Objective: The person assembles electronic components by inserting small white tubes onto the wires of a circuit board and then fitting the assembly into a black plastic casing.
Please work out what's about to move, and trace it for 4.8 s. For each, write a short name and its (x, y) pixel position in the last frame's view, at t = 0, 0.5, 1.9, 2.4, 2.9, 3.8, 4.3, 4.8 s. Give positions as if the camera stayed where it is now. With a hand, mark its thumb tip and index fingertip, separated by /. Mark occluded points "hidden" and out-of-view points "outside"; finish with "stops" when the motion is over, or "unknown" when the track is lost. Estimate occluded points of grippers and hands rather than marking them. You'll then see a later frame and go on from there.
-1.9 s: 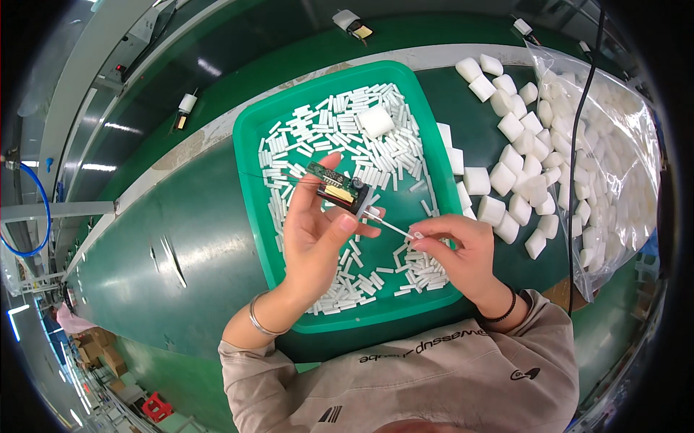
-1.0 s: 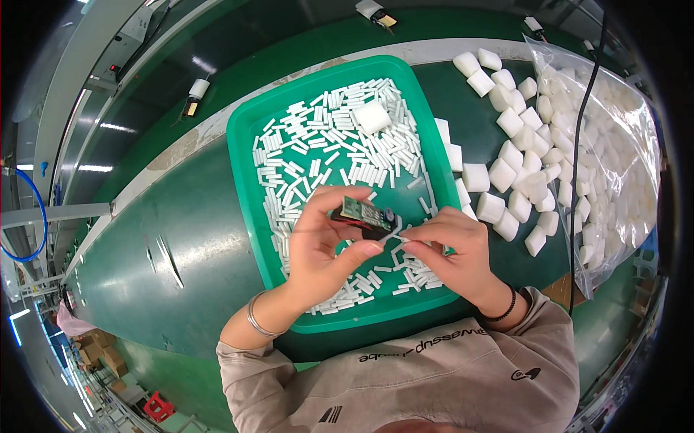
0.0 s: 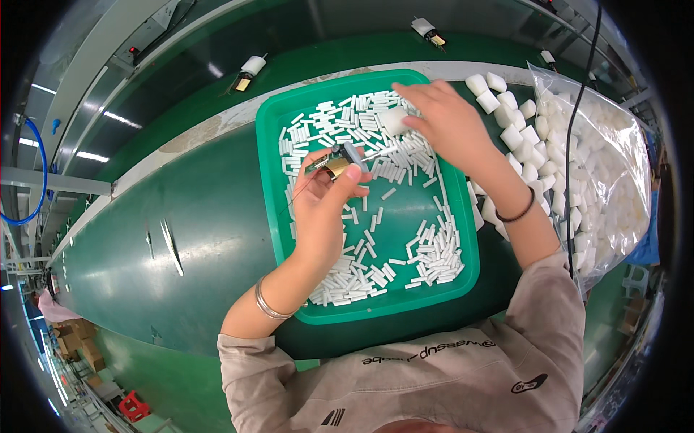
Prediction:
circuit board assembly with black casing: (342, 162) (331, 173) (353, 174) (382, 195) (390, 207) (398, 231) (278, 135) (155, 120)
white foam block: (395, 120) (385, 145) (433, 187) (426, 212) (437, 221) (443, 231) (316, 111) (164, 107)
small white tube: (376, 153) (380, 162) (396, 175) hidden hidden hidden hidden hidden
left hand: (360, 170)/(345, 151) (359, 181)/(346, 156) (374, 196)/(361, 161) (392, 227)/(389, 193) (400, 240)/(392, 204) (408, 252)/(410, 224) (307, 140)/(292, 116) (161, 136)/(132, 143)
right hand: (409, 121)/(404, 89) (424, 157)/(418, 140) (419, 211)/(421, 173) (423, 235)/(427, 206) (434, 234)/(441, 211) (424, 246)/(441, 221) (427, 251)/(451, 198) (410, 266)/(405, 244)

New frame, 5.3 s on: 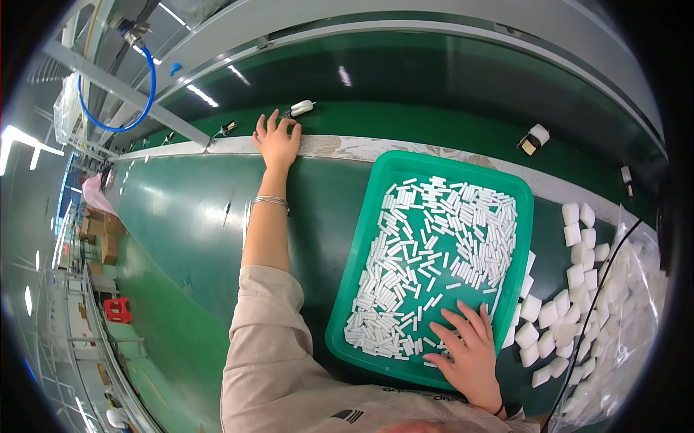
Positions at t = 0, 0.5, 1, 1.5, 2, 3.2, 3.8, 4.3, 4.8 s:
circuit board assembly with black casing: (227, 129) (227, 129) (251, 127) (289, 125) (375, 129) (453, 284) (464, 299) (445, 309) (446, 311)
small white tube: hidden hidden hidden hidden hidden (482, 335) (479, 333) (466, 325) (463, 333)
left hand: (299, 127)/(294, 125) (263, 127)/(252, 128) (258, 122)/(248, 117) (247, 129)/(239, 116) (345, 114)/(355, 101) (450, 292)/(462, 291) (464, 324)/(460, 243) (452, 336)/(471, 296) (447, 344)/(459, 314)
right hand: (432, 358)/(439, 330) (433, 356)/(437, 331) (427, 371)/(430, 349) (427, 371)/(429, 360) (438, 347)/(443, 340) (477, 340)/(483, 329) (478, 336)/(489, 335) (467, 338)/(479, 330) (459, 342)/(474, 332)

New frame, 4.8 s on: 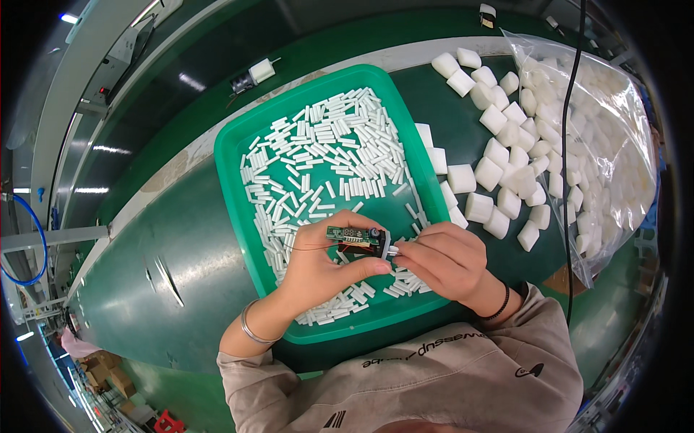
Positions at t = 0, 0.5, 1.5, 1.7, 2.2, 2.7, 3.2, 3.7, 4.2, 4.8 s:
circuit board assembly with black casing: (359, 240) (345, 221) (352, 245) (360, 251) (341, 222) (137, 166) (146, 154) stops
circuit board assembly with black casing: hidden hidden hidden (101, 211) (101, 211) (101, 211) (101, 211) (144, 179) (221, 137) (336, 204)
white foam block: (461, 179) (457, 184) (408, 241) (410, 249) (391, 218) (142, 151) (147, 139) stops
small white tube: (394, 250) (396, 230) hidden hidden hidden hidden hidden hidden hidden hidden
left hand: (385, 271)/(376, 234) (377, 243)/(366, 215) (378, 265)/(360, 229) (384, 272)/(376, 240) (362, 234)/(351, 204) (148, 156)/(133, 171) (126, 196)/(123, 205) (119, 193)/(114, 197) (222, 144)/(212, 130) (335, 213)/(320, 195)
right hand: (399, 261)/(403, 243) (468, 201)/(460, 172) (409, 251)/(419, 224) (401, 274)/(423, 251) (400, 258)/(426, 194) (391, 289)/(375, 253) (396, 295)/(390, 278) (390, 294)/(401, 276) (385, 275)/(395, 263) (412, 242)/(413, 229)

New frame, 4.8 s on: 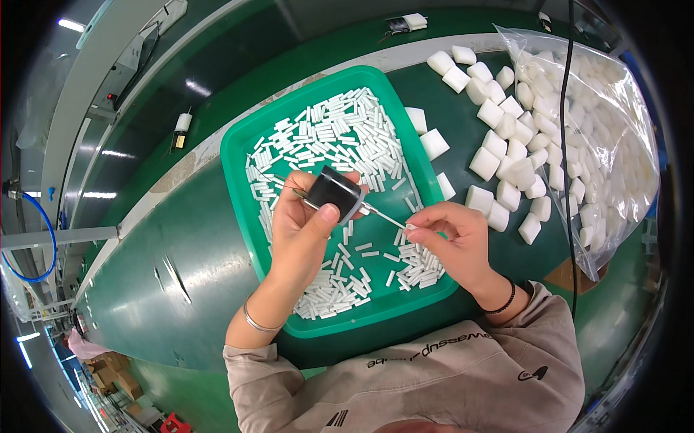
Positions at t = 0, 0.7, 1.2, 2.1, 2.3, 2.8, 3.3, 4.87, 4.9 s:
circuit board assembly with black casing: (334, 195) (368, 232) (364, 234) (320, 204) (319, 209) (331, 217) (332, 223) (366, 244) (364, 241)
white foam block: (434, 144) (434, 144) (434, 144) (477, 154) (449, 187) (415, 202) (404, 222) (410, 236) (410, 234)
small white tube: (411, 227) (422, 223) (402, 241) (386, 194) (386, 197) (393, 215) (394, 218) hidden hidden
left hand: (334, 204)/(321, 189) (391, 262)/(377, 191) (389, 260)/(383, 228) (360, 217)/(343, 192) (361, 221)/(344, 192) (366, 237)/(355, 209) (361, 245)/(342, 209) (383, 250)/(379, 227) (381, 249)/(377, 226)
right hand: (412, 234)/(412, 222) (423, 227)/(426, 219) (407, 258)/(413, 236) (462, 154)/(477, 134) (464, 163)/(434, 140) (416, 216)/(409, 190) (408, 239)/(407, 203) (395, 253)/(394, 223) (394, 255)/(392, 222)

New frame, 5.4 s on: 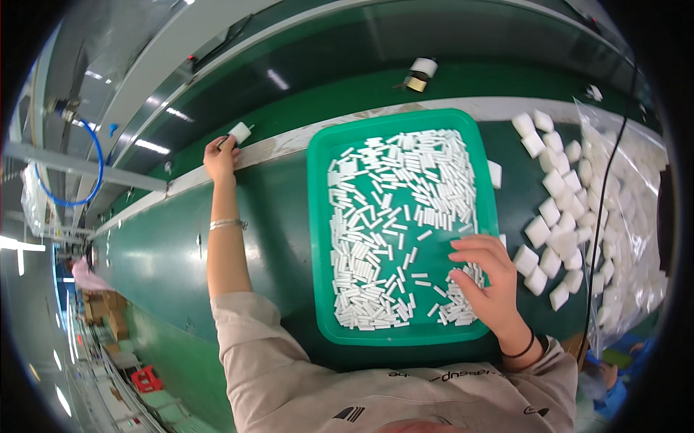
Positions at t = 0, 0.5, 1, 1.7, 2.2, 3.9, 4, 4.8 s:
circuit board assembly with black casing: (168, 168) (168, 168) (168, 168) (168, 168) (181, 138) (452, 228) (451, 229) (437, 268)
white foam block: (240, 132) (344, 91) stops
small white tube: hidden hidden hidden (439, 285) (456, 288) (490, 255) (490, 256) (463, 279)
left hand: (231, 136)/(223, 138) (262, 143)/(238, 127) (257, 145)/(234, 132) (221, 148)/(207, 149) (190, 149)/(191, 151) (455, 267)/(449, 226) (455, 268)/(450, 228) (448, 290)/(452, 258)
right hand: (458, 272)/(460, 260) (430, 320)/(435, 268) (437, 317)/(422, 293) (452, 292)/(445, 281) (456, 293)/(459, 283) (494, 259)/(493, 256) (494, 259)/(493, 256) (460, 287)/(468, 273)

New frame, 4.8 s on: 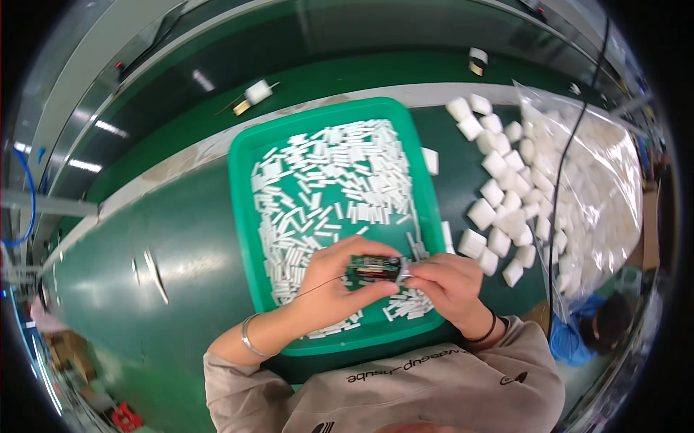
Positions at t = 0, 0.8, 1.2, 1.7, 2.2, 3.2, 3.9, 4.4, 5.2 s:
circuit board assembly with black casing: (377, 268) (352, 239) (347, 247) (366, 264) (369, 267) (178, 147) (178, 131) stops
white foam block: hidden (498, 178) (411, 247) (413, 266) (415, 264) (191, 127) (189, 115) stops
small white tube: (408, 275) (397, 239) (401, 250) hidden hidden hidden hidden hidden hidden
left hand: (393, 290)/(392, 256) (369, 259)/(362, 226) (369, 265)/(344, 227) (385, 285)/(380, 255) (387, 281)/(385, 254) (184, 141)/(173, 139) (170, 148)/(152, 146) (171, 148)/(158, 144) (168, 149)/(163, 143)
right hand: (406, 283)/(412, 269) (493, 190)/(503, 167) (404, 262)/(411, 227) (399, 296)/(424, 256) (401, 281)/(436, 247) (386, 311)/(383, 274) (390, 321)/(391, 305) (392, 304)/(387, 299) (397, 292)/(390, 285)

